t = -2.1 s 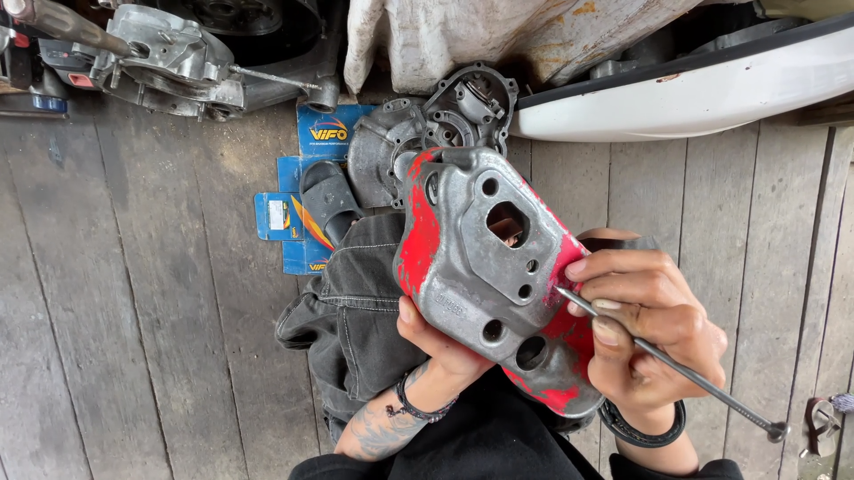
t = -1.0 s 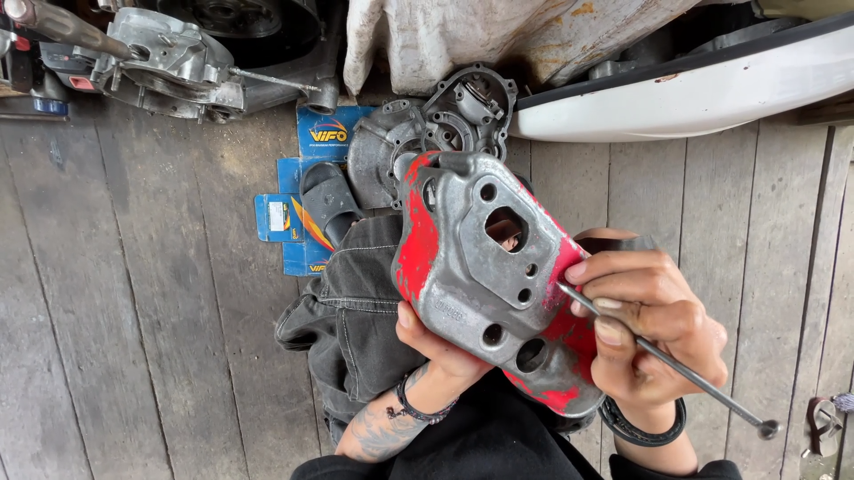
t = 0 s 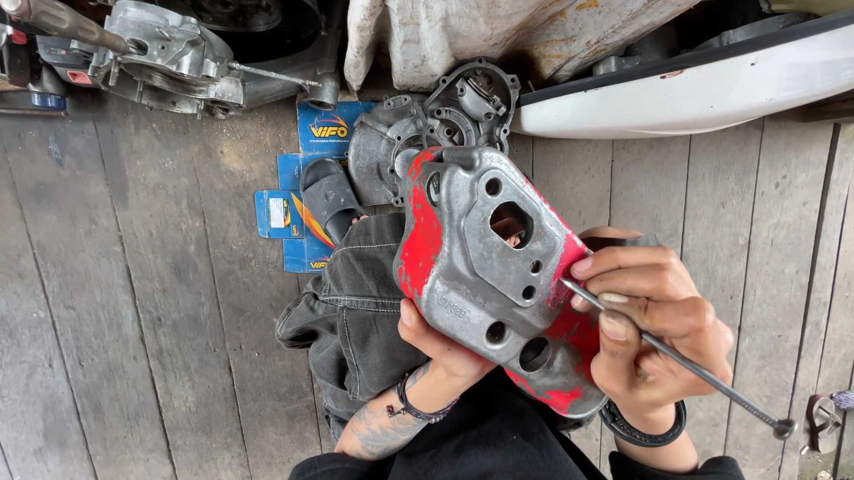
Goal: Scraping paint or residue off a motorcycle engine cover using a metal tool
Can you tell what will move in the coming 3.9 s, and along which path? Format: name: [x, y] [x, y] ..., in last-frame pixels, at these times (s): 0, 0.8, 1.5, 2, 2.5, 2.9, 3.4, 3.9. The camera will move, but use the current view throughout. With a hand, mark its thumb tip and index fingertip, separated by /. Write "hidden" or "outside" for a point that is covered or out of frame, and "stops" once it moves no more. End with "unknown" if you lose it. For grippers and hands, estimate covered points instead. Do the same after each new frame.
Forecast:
red and bare-metal engine cover: [502, 276] [502, 281] [490, 288] [493, 279] [495, 299] stops
long metal scraping rod: [675, 355] [681, 363] [771, 309] [740, 301] [644, 346] [625, 343] [651, 334] [691, 337]
left hand: [402, 311]/[451, 242] [401, 313]/[444, 250] [373, 298]/[432, 241] [376, 303]/[431, 243] [380, 316]/[426, 260] [388, 317]/[432, 267] [378, 319]/[421, 272] [385, 319]/[419, 274]
right hand: [617, 314]/[619, 312] [624, 324]/[621, 321] [802, 322]/[766, 306] [734, 294]/[718, 291] [613, 350]/[604, 334] [590, 323]/[594, 326] [607, 316]/[610, 317] [641, 321]/[657, 312]

